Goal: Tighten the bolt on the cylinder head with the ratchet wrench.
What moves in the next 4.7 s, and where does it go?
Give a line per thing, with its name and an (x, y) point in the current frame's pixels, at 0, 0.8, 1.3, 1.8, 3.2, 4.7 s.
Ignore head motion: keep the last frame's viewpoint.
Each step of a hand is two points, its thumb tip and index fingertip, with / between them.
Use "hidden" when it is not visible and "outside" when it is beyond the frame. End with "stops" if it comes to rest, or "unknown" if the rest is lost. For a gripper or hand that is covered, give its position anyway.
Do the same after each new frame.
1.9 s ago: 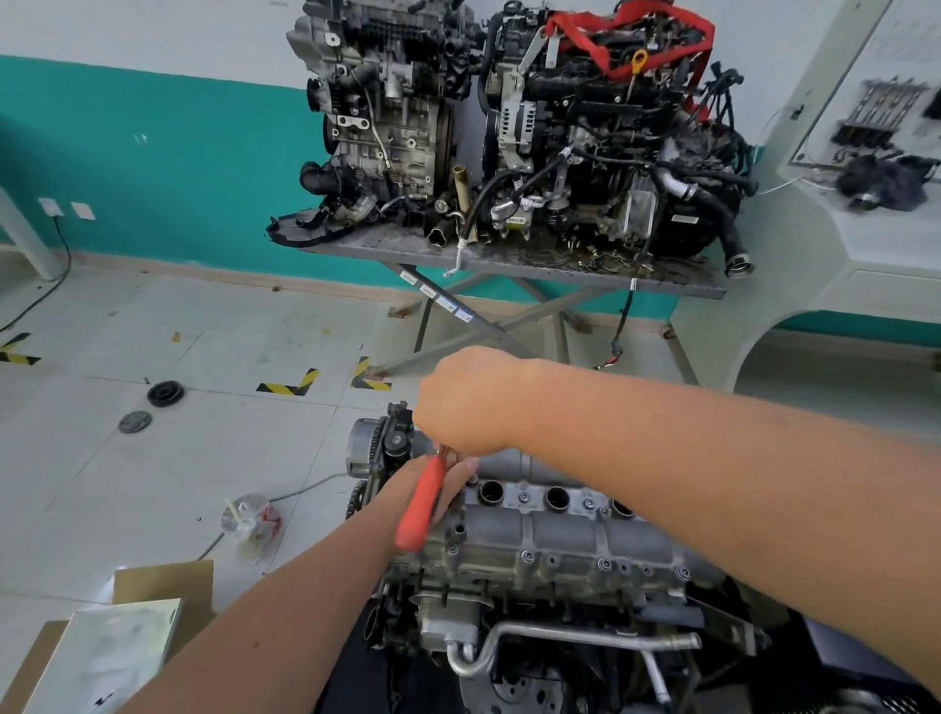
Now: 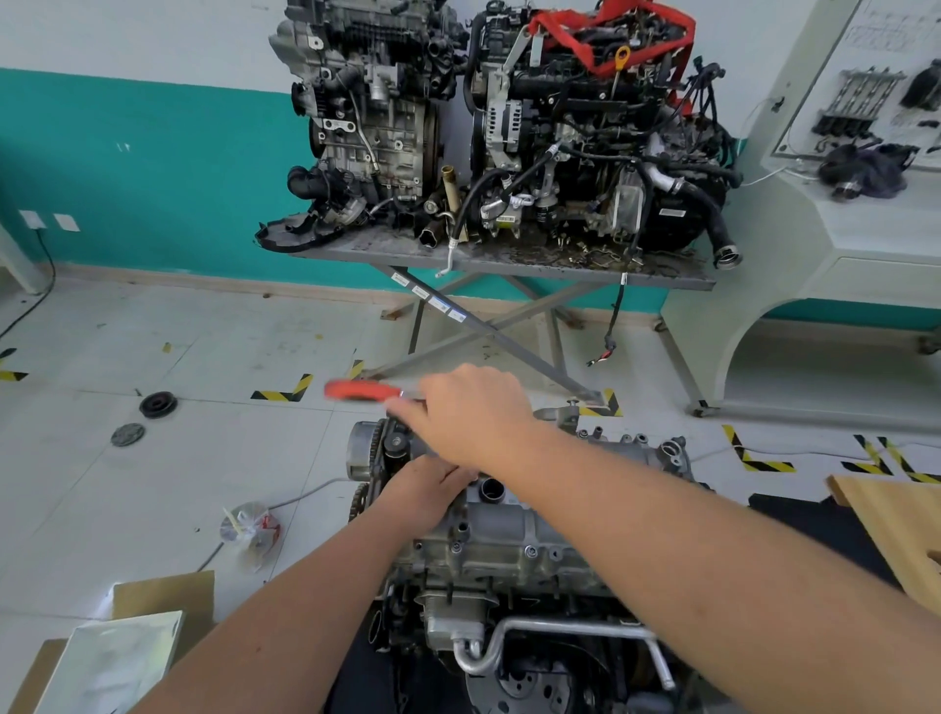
red-handled ratchet wrench with extension bar: (400, 395) (398, 431) (407, 393) (396, 381) (496, 372) (387, 403)
left hand: (469, 467)/(449, 495) (464, 463)/(465, 470) (473, 460)/(457, 494) (465, 467)/(450, 497) (463, 460)/(457, 481) (461, 465)/(454, 496)
right hand: (388, 389)/(440, 410) (392, 429)/(454, 430) (399, 395)/(433, 404) (394, 375)/(419, 405) (446, 387)/(460, 375) (376, 397)/(415, 409)

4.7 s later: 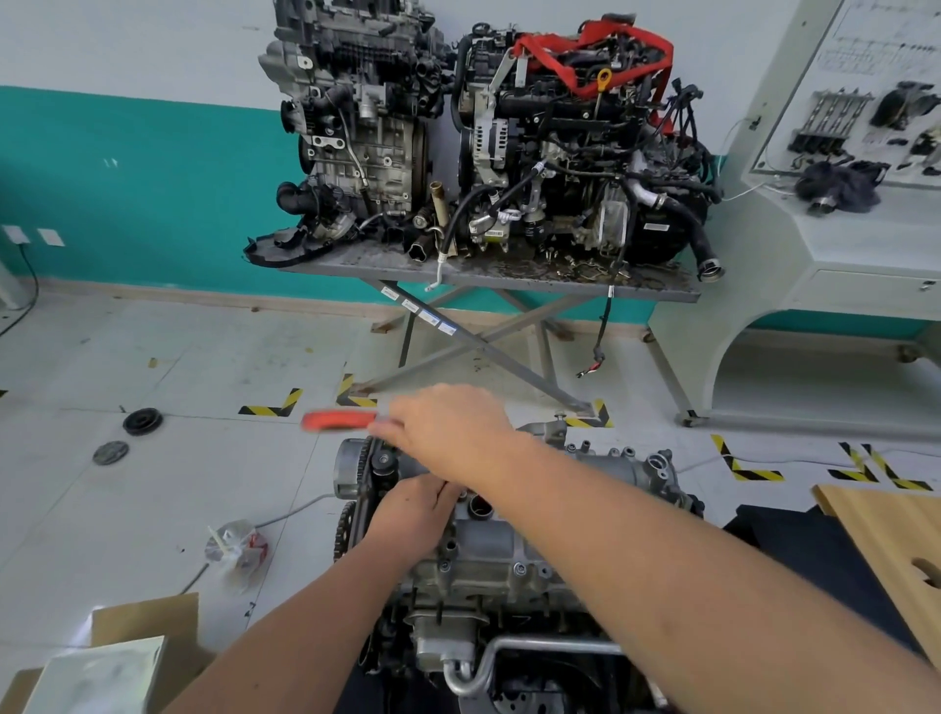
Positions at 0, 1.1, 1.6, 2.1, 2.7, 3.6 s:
red-handled ratchet wrench with extension bar: (373, 421) (400, 494) (415, 375) (382, 474) (368, 418) (371, 411)
right hand: (361, 416)/(401, 427) (403, 484)/(439, 460) (411, 375)/(449, 412) (385, 463)/(426, 452) (370, 425)/(406, 431) (382, 411)/(408, 432)

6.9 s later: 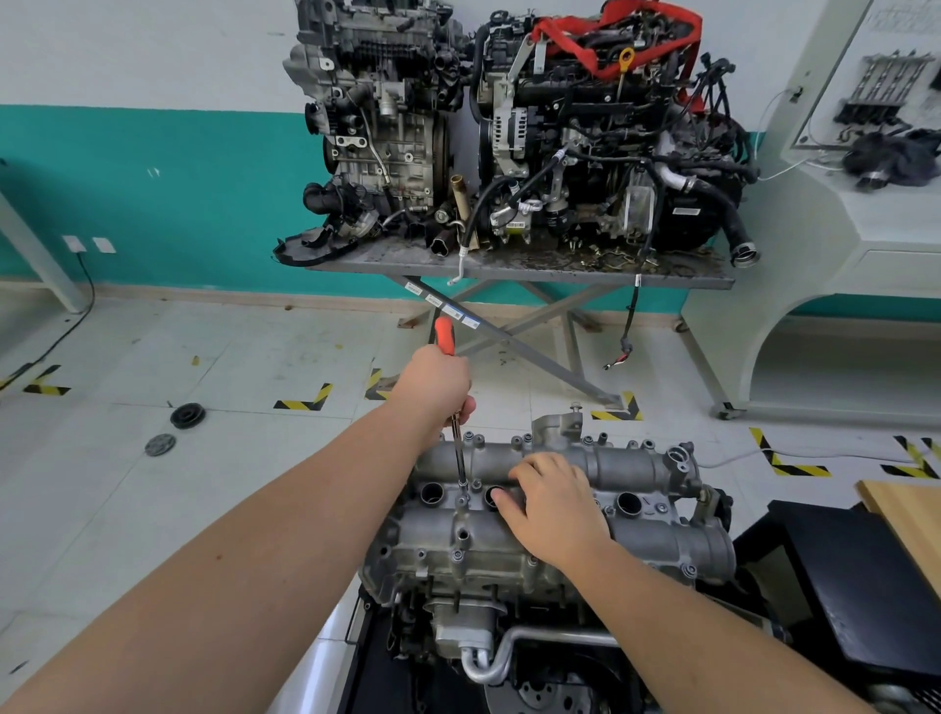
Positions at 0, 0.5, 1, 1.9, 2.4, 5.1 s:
red-handled ratchet wrench with extension bar: (447, 353) (431, 353) (432, 357) (384, 417) (379, 455) (419, 375)
left hand: (461, 365)/(468, 371) (448, 371)/(454, 369) (446, 355)/(460, 370) (465, 475)/(460, 488) (459, 476)/(454, 485) (467, 477)/(460, 500)
right hand: (497, 487)/(508, 476) (455, 485)/(464, 452) (443, 351)/(451, 394) (374, 422)/(417, 428) (402, 440)/(423, 445) (430, 388)/(442, 406)

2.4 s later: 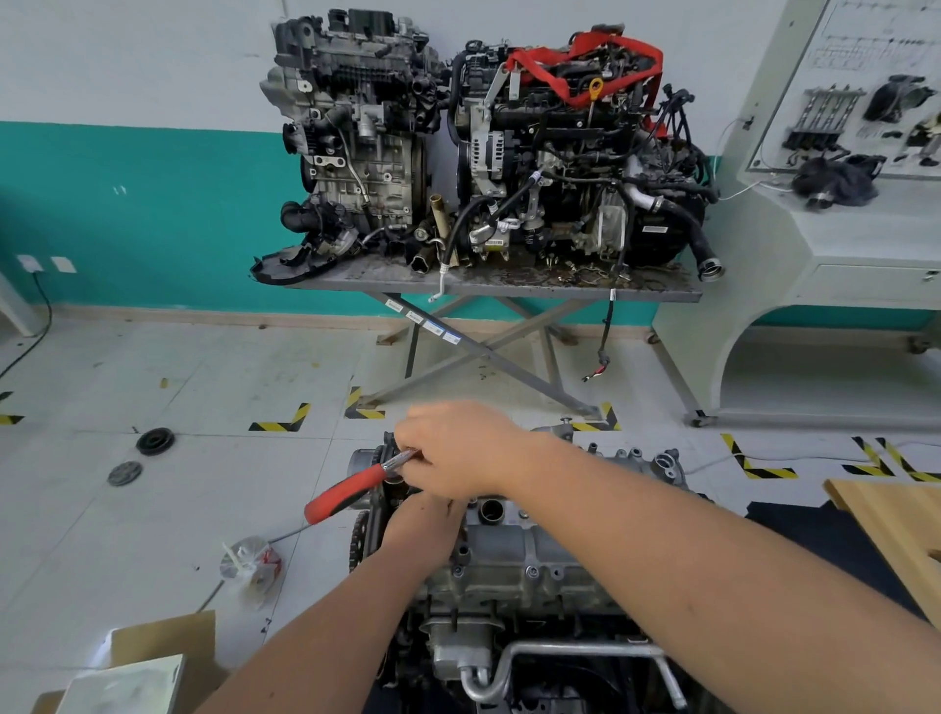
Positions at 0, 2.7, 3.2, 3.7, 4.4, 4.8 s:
red-handled ratchet wrench with extension bar: (376, 473) (415, 391) (481, 448) (392, 442) (504, 421) (423, 472)
left hand: (455, 490)/(449, 500) (463, 491)/(457, 515) (449, 497)/(452, 517) (464, 479)/(459, 514) (461, 468)/(443, 504) (458, 476)/(460, 481)
right hand: (402, 456)/(424, 460) (427, 403)/(441, 420) (434, 429)/(416, 404) (414, 418)/(428, 414) (452, 416)/(441, 400) (451, 439)/(437, 430)

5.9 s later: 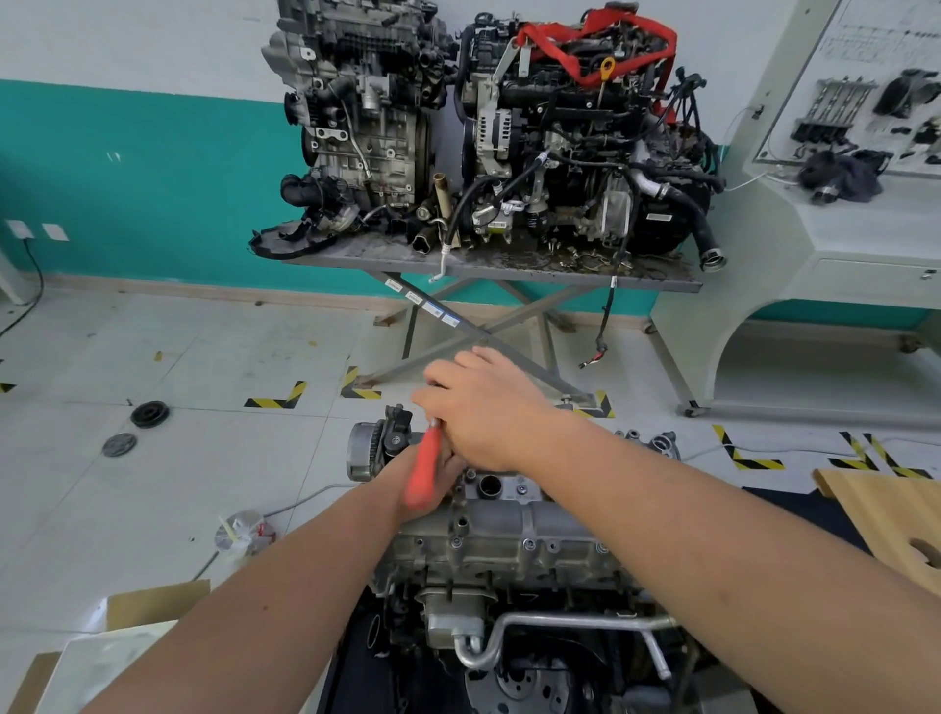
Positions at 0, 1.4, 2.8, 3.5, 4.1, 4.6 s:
red-handled ratchet wrench with extension bar: (431, 442) (415, 374) (513, 373) (405, 399) (508, 392) (419, 390)
left hand: (462, 455)/(458, 445) (473, 458)/(455, 480) (467, 460)/(448, 486) (458, 455)/(458, 475) (454, 455)/(440, 482) (456, 469)/(455, 467)
right hand: (441, 412)/(424, 400) (441, 382)/(467, 393) (448, 371)/(454, 370) (449, 393)/(463, 392) (459, 376)/(454, 361) (458, 394)/(460, 402)

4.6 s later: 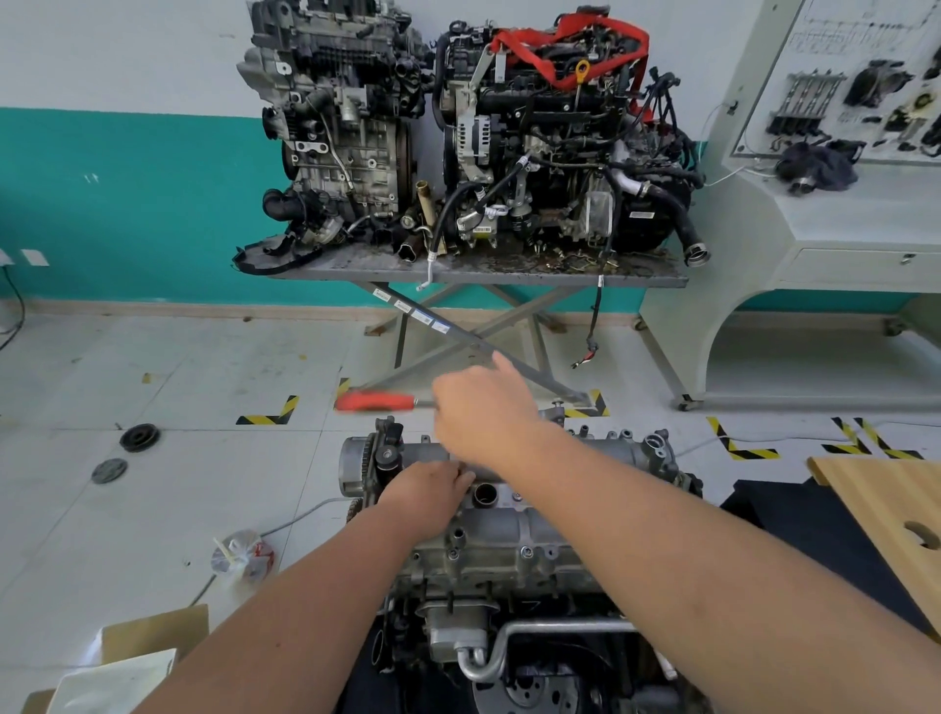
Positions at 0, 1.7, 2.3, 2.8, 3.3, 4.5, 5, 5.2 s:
red-handled ratchet wrench with extension bar: (409, 402) (417, 451) (479, 370) (464, 451) (392, 413) (368, 421) (482, 378) (494, 380)
left hand: (450, 479)/(450, 477) (454, 465)/(452, 458) (467, 471)/(443, 506) (441, 482)/(446, 489) (468, 465)/(449, 509) (458, 473)/(446, 494) (459, 480)/(477, 491) (461, 379)/(476, 395)
right hand: (447, 404)/(450, 412) (443, 414)/(437, 410) (431, 389)/(440, 390) (432, 426)/(414, 405) (415, 422)/(427, 428) (393, 424)/(440, 436) (447, 386)/(443, 408) (471, 360)/(437, 392)

